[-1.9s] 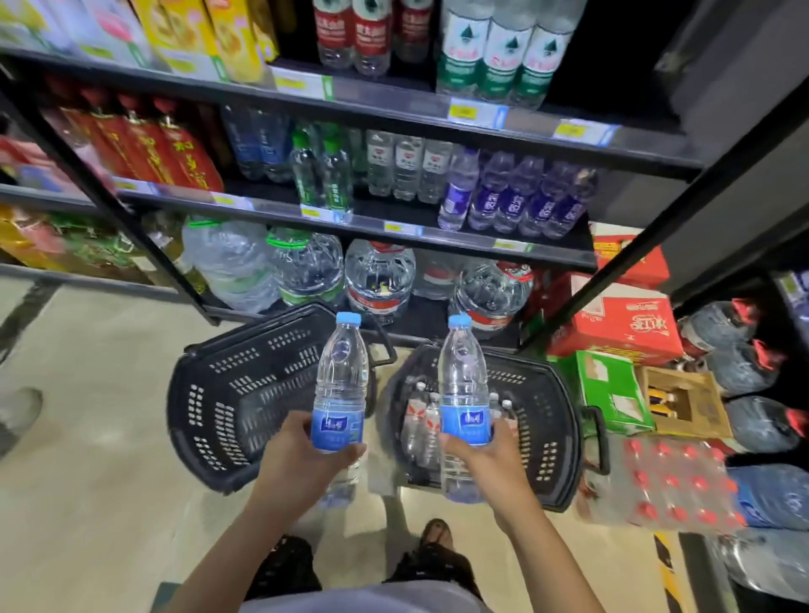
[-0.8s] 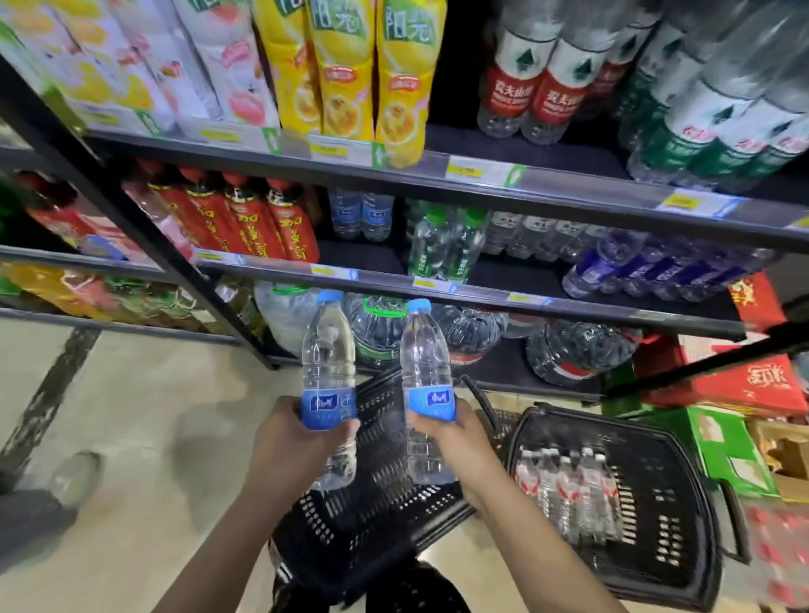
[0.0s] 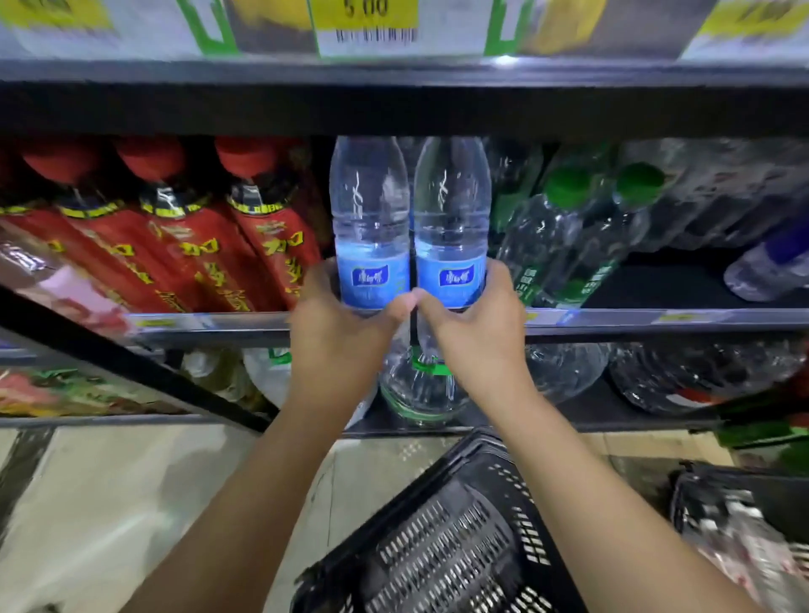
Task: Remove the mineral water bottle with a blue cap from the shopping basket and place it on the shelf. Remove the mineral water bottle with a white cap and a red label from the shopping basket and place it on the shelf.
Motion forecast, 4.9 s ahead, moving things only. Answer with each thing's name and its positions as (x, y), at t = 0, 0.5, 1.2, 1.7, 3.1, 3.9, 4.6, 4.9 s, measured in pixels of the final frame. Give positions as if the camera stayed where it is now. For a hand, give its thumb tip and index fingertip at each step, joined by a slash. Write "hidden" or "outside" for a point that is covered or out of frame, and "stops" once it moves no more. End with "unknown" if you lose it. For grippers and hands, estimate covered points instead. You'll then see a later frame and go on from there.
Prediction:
blue-capped water bottle with blue label: (372, 246) (373, 213) (365, 220) (368, 209) hidden hidden hidden hidden
blue-capped water bottle with blue label: (451, 244) (451, 210) (446, 218) (434, 210) hidden hidden hidden hidden
left hand: (415, 293)/(358, 266) (403, 263)/(359, 245) (386, 294)/(344, 261) (383, 292)/(345, 262) outside outside outside/(769, 598) outside/(696, 578)
right hand: (413, 291)/(455, 265) (413, 258)/(451, 248) (423, 297)/(451, 262) (418, 292)/(441, 259) outside outside outside (768, 597)/(787, 589)

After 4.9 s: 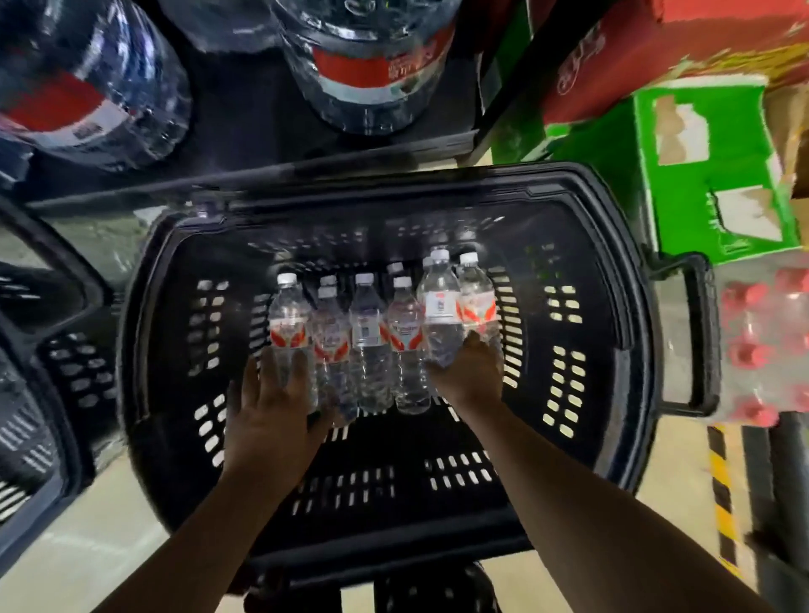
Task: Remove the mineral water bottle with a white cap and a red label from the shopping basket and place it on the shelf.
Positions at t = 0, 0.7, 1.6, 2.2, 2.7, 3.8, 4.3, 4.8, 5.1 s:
white-capped water bottle with red label: (441, 312) (371, 359) (311, 364) (303, 387) outside hidden hidden hidden hidden
white-capped water bottle with red label: (407, 345) (407, 345) (407, 345) (413, 356) outside hidden hidden hidden hidden
left hand: (340, 395)/(294, 358) (365, 361)/(348, 338) (307, 346)/(320, 342) (303, 366)/(316, 368) unknown
right hand: (422, 357)/(464, 341) (366, 416)/(362, 371) (377, 300)/(399, 298) (406, 363)/(408, 333) outside unknown

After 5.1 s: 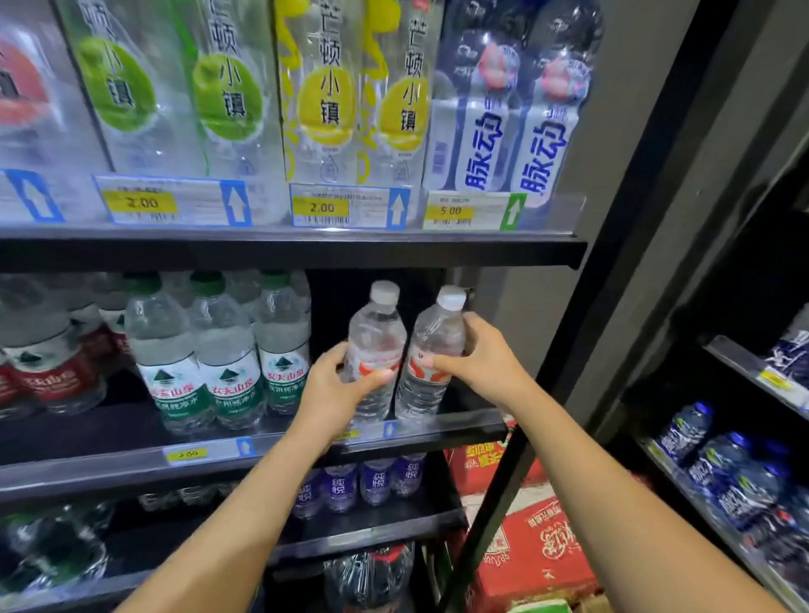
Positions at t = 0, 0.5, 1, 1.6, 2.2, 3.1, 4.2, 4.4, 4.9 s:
white-capped water bottle with red label: (375, 353) (373, 345) (366, 298) (350, 286) (348, 294) stops
white-capped water bottle with red label: (432, 355) (422, 348) (404, 300) (387, 291) (387, 299) stops
left hand: (391, 374)/(379, 349) (391, 391)/(358, 359) (377, 328)/(350, 313) (363, 318)/(325, 308) (389, 511)/(348, 481) outside outside outside outside
right hand: (422, 361)/(438, 326) (401, 390)/(428, 352) (390, 328)/(409, 301) (374, 323)/(407, 293) (408, 492)/(434, 431) outside outside outside outside

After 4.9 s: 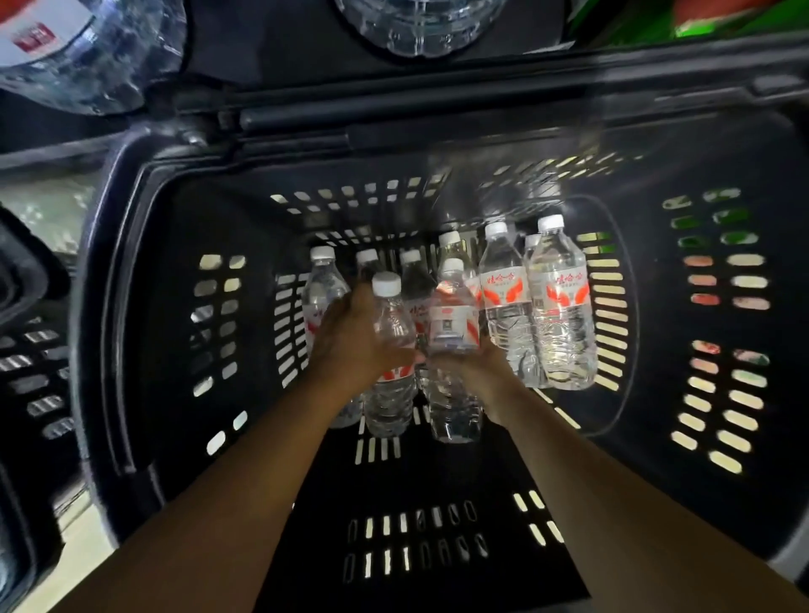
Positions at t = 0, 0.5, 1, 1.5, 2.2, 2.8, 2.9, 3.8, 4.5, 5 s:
white-capped water bottle with red label: (391, 355) (369, 414) hidden hidden hidden hidden hidden hidden hidden hidden
white-capped water bottle with red label: (454, 351) (560, 412) hidden hidden hidden hidden hidden hidden hidden hidden
left hand: (422, 358)/(381, 289) (432, 405)/(355, 301) unknown
right hand: (423, 367)/(441, 338) (492, 438)/(504, 376) unknown

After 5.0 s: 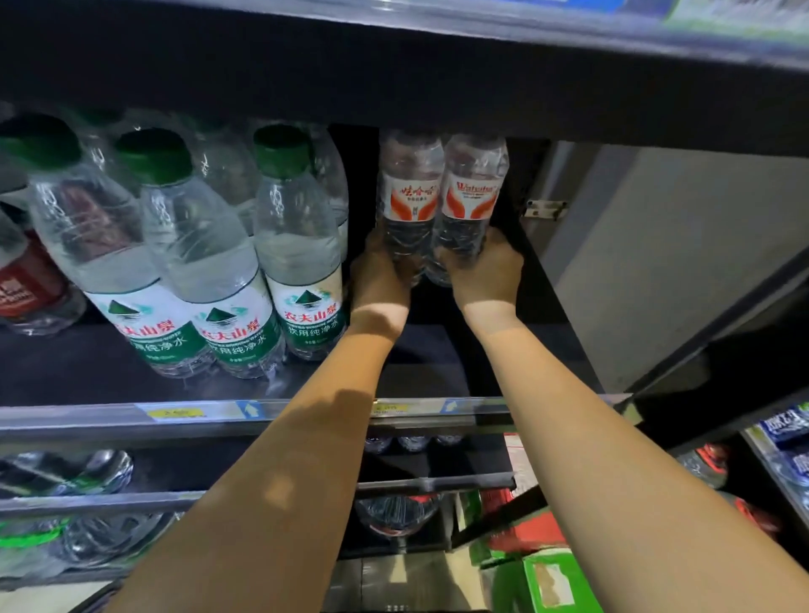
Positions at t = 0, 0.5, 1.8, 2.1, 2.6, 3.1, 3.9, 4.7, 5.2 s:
left hand: (408, 251)/(387, 224) (418, 268)/(385, 256) outside outside outside outside outside outside unknown
right hand: (442, 245)/(468, 239) (435, 262)/(488, 251) outside outside outside outside outside outside unknown

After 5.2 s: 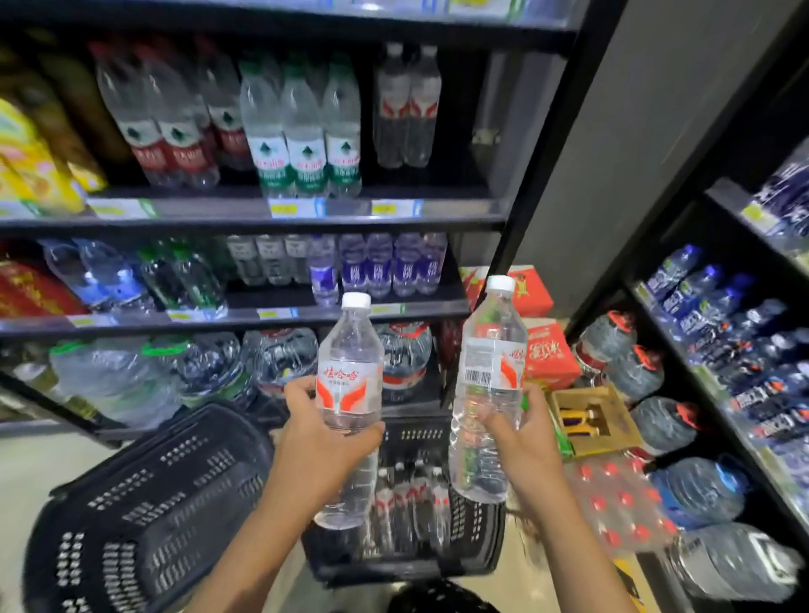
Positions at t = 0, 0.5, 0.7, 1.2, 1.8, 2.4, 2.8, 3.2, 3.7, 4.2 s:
white-capped water bottle with red label: (348, 409) (418, 262) (411, 217) (394, 133) (393, 127) (399, 133) (395, 124) (393, 118) (393, 114) (400, 102)
white-capped water bottle with red label: (488, 391) (525, 259) (502, 225) (454, 131) (439, 130) (436, 137) (431, 124) (425, 119) (423, 115) (427, 105)
left hand: (379, 428)/(330, 388) (431, 252)/(409, 242) (433, 216)/(404, 206) (418, 148)/(402, 141) (414, 147)/(388, 141) (410, 170)/(388, 149) (399, 158)/(385, 154) (401, 140)/(376, 126) (400, 141)/(365, 126) (406, 243)/(379, 211)
right hand: (479, 406)/(502, 377) (524, 264)/(507, 261) (485, 242)/(480, 240) (438, 155)/(447, 150) (422, 155)/(437, 140) (422, 176)/(440, 164) (422, 154)/(434, 150) (415, 144)/(429, 137) (413, 144)/(434, 137) (443, 237)/(468, 211)

